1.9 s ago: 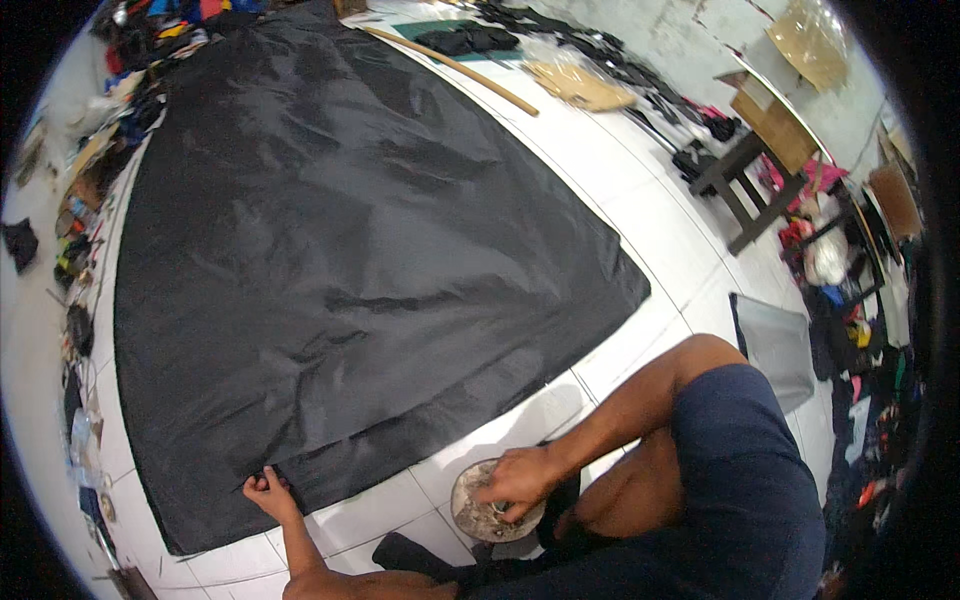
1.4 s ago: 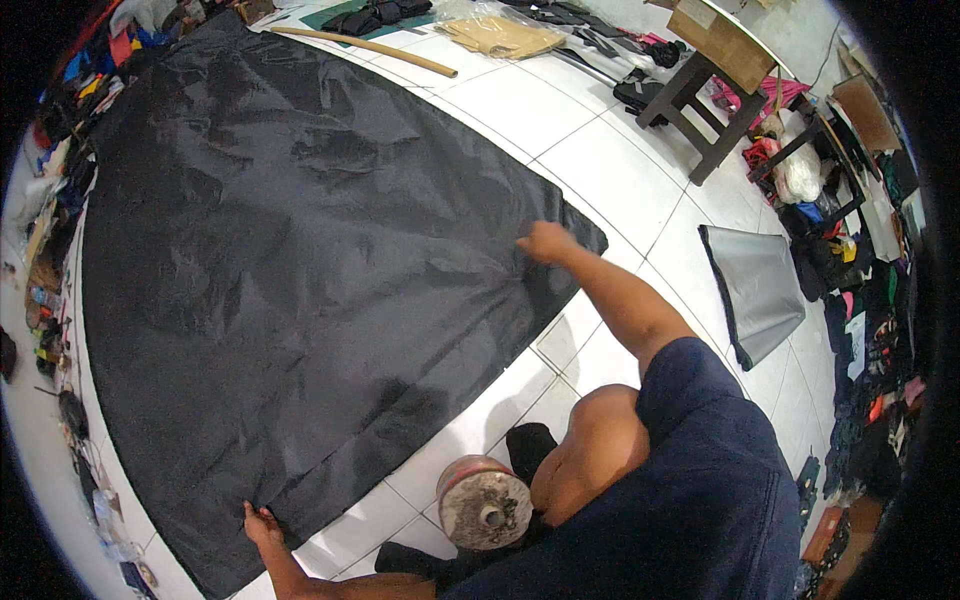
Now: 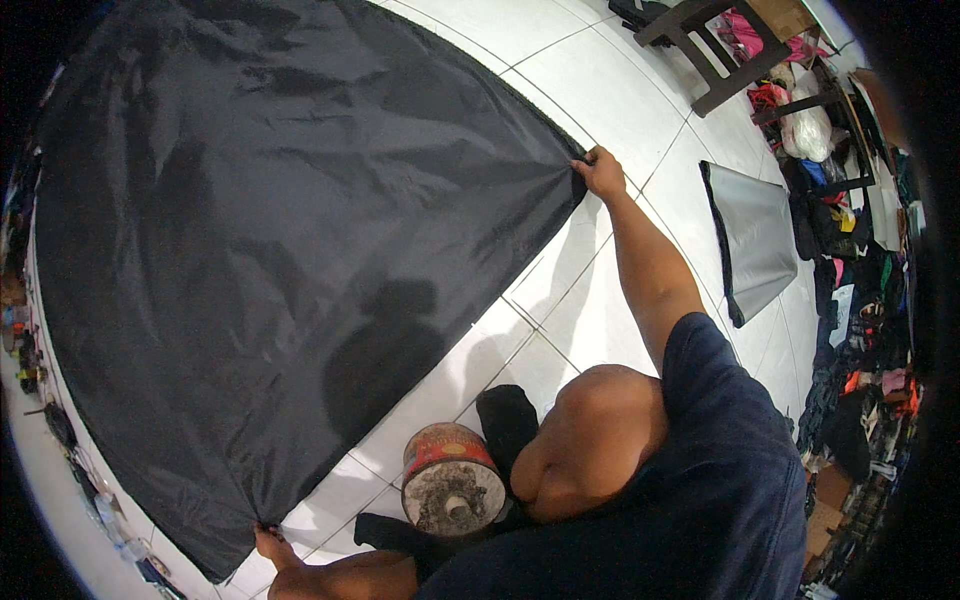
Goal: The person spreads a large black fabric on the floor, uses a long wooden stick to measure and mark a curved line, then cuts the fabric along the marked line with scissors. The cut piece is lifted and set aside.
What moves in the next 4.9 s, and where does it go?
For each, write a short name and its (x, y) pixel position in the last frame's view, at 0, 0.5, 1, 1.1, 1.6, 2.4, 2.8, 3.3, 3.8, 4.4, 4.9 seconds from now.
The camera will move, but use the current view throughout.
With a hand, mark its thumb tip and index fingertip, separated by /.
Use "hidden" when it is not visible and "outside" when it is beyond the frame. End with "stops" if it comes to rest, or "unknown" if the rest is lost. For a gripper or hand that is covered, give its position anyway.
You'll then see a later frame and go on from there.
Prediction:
large black fabric sheet: (262, 202) (244, 204) (241, 256) (251, 267) (239, 324) (182, 347) (183, 343) (169, 318) (166, 244) (232, 291) (232, 291)
left hand: (254, 522)/(260, 524) (248, 522)/(259, 525) (258, 522)/(259, 518) (252, 525)/(255, 524) (260, 510)/(270, 520) (216, 542)/(211, 559) (207, 521)/(202, 536) (197, 524)/(192, 544) (260, 460)/(225, 457) (254, 459)/(215, 457) (254, 461)/(216, 458)
right hand: (568, 161)/(585, 158) (539, 156)/(548, 135) (510, 172)/(523, 140) (486, 183)/(492, 149) (442, 338)/(406, 309) (454, 350)/(417, 300) (467, 344)/(424, 302) (460, 356)/(420, 309) (445, 359)/(414, 310) (473, 508)/(429, 500) (447, 497)/(423, 482)

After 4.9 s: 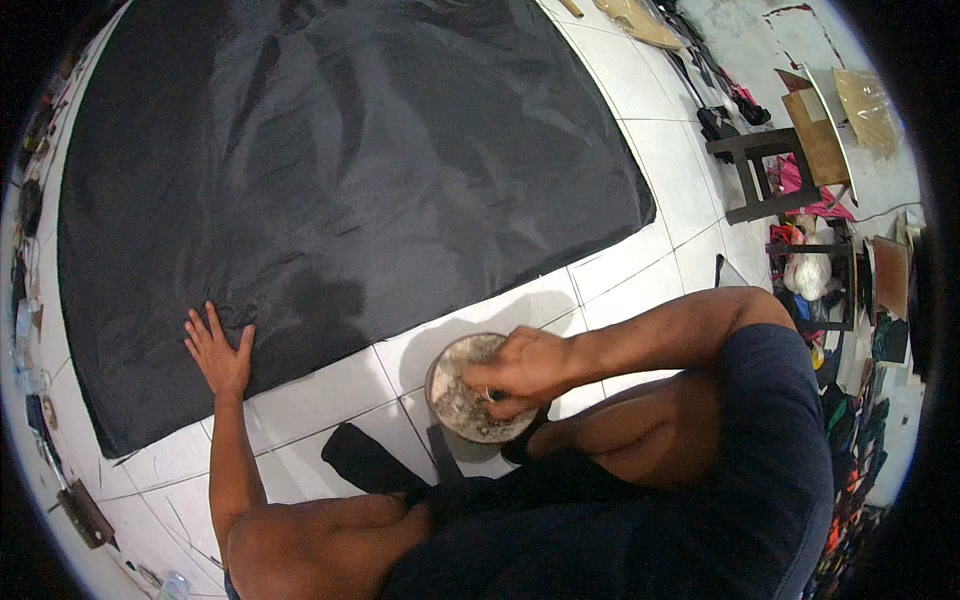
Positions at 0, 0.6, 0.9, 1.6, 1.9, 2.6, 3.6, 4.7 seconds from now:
red cement-filled can weight: (480, 388) (397, 267) (401, 272) (408, 260) stops
left hand: (246, 327)/(206, 302) (262, 332)/(211, 305) (258, 335)/(213, 313) outside/(394, 576) unknown
right hand: (494, 408)/(481, 383) (410, 279)/(420, 252) (399, 295)/(413, 269) (739, 512)/(736, 534) (762, 414)/(751, 419) (814, 168)/(806, 173) outside outside

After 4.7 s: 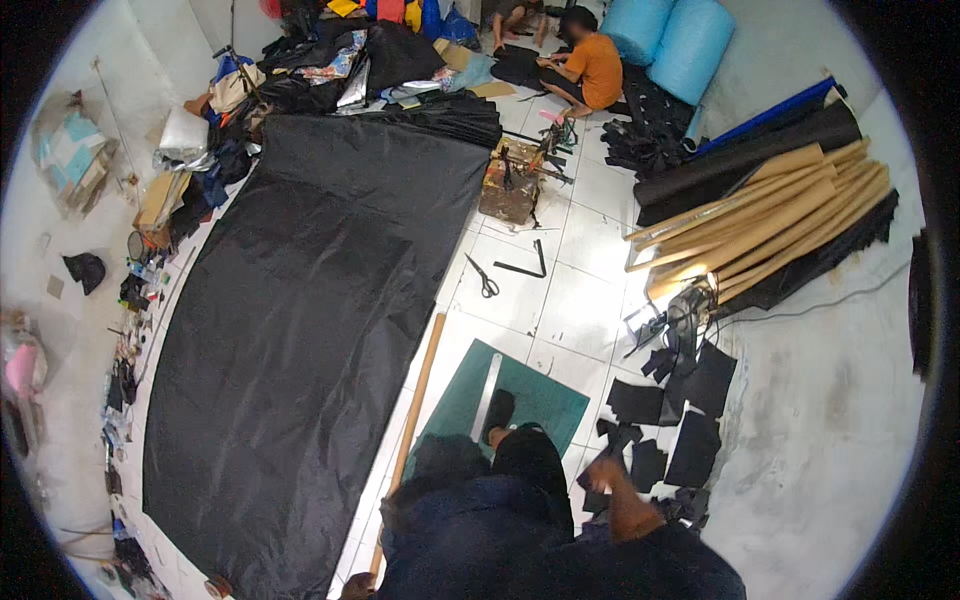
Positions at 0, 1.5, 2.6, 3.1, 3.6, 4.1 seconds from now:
large black fabric sheet: (300, 330) (300, 330) (360, 324) (343, 334) (330, 356) (351, 336)
left hand: (366, 539)/(361, 542) (475, 346)/(467, 345) (351, 382)/(350, 388) (371, 404)/(357, 418) (379, 410)/(368, 428) (383, 421)/(373, 439)
right hand: (578, 471)/(584, 474) (508, 311)/(512, 313) (429, 217)/(435, 216) (392, 238)/(386, 226) (359, 251)/(353, 240) (413, 291)/(396, 284)

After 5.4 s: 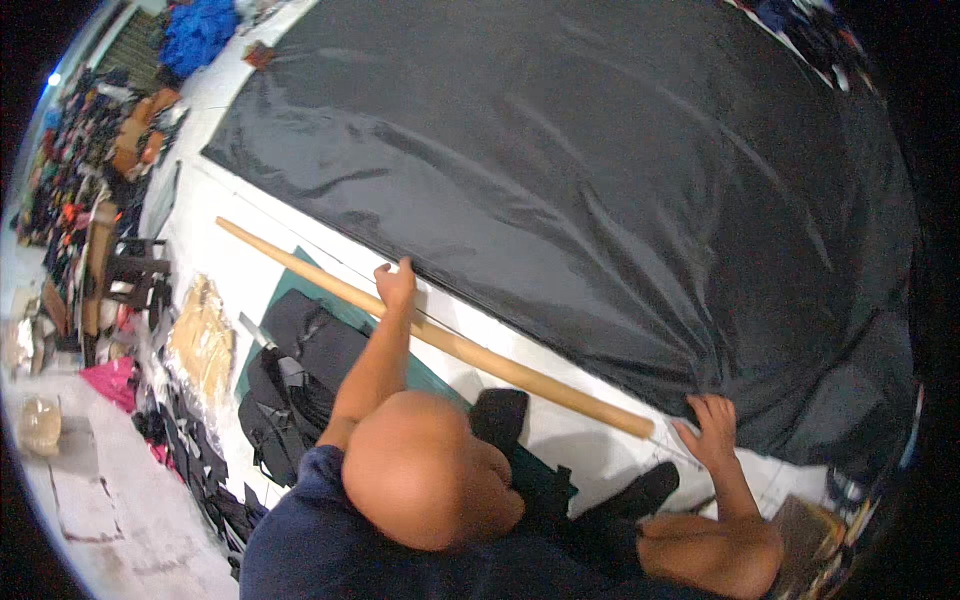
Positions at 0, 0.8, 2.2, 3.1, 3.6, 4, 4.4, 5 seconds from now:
large black fabric sheet: (585, 180) (529, 150) (529, 150) (688, 249) (737, 232) (734, 240) (612, 168) (612, 168)
long light-brown stick: (423, 330) (408, 259) (470, 255) (521, 274) (521, 274) (521, 274) (521, 274) (511, 270)
left hand: (417, 261)/(397, 265) (360, 239)/(351, 243) (387, 276)/(363, 273) (447, 258)/(422, 232) (498, 271)/(487, 251) (543, 268)/(570, 250) (505, 518)/(586, 483) (490, 429)/(563, 372)
right hand: (682, 428)/(695, 403) (539, 358)/(540, 315) (605, 331)/(611, 301) (741, 407)/(774, 393) (642, 416)/(652, 380) (645, 419)/(658, 395) (666, 431)/(678, 408) (683, 403)/(699, 376)

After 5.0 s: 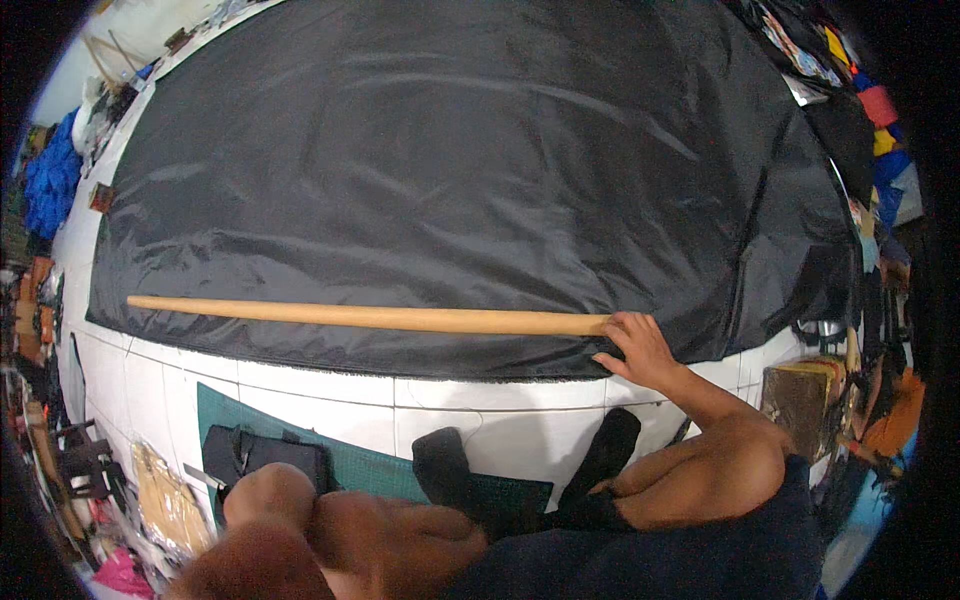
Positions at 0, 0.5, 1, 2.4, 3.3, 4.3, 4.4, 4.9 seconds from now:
long light-brown stick: (387, 318) (372, 310) (401, 244) (628, 130) (403, 148) (222, 289) (219, 297) (260, 211)
left hand: (334, 538)/(357, 474) (325, 325)/(290, 319) (349, 334)/(305, 326) (319, 352)/(296, 358) (319, 318)/(280, 315) (290, 253)/(266, 259) (287, 249)/(268, 261) (282, 251)/(254, 261)
right hand: (600, 363)/(602, 331) (539, 341)/(520, 309) (570, 309)/(559, 277) (675, 278)/(689, 253) (565, 221)/(557, 192) (218, 265)/(211, 254) (202, 269)/(195, 258) (298, 155)/(282, 145)

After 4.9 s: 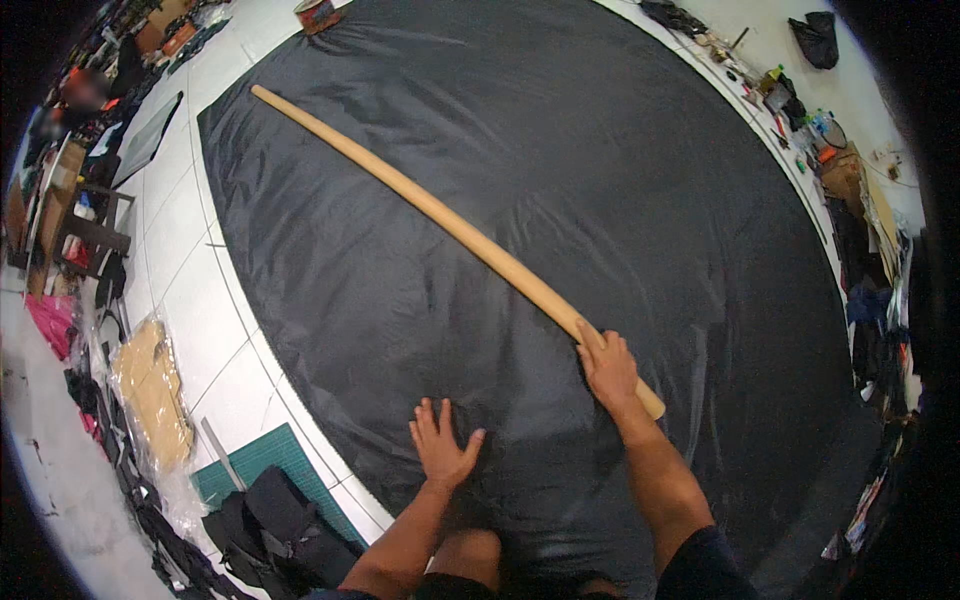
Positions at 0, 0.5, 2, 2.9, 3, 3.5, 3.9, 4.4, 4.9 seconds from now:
long light-brown stick: (468, 234) (620, 147) (544, 164) (669, 186) (704, 200) (675, 302) (774, 440) (697, 496) (716, 591)
left hand: (484, 429)/(447, 397) (564, 324)/(533, 291) (562, 333)/(531, 302) (558, 327)/(529, 294) (558, 326)/(530, 293) (544, 317)/(518, 281) (448, 457)/(428, 424) (459, 523)/(442, 505) (335, 533)/(325, 515)
right hand: (584, 349)/(584, 319) (681, 235)/(686, 214) (646, 291)/(657, 264) (700, 328)/(709, 306) (719, 331)/(729, 311) (668, 424)/(684, 403) (694, 538)/(710, 531) (642, 559)/(660, 549) outside

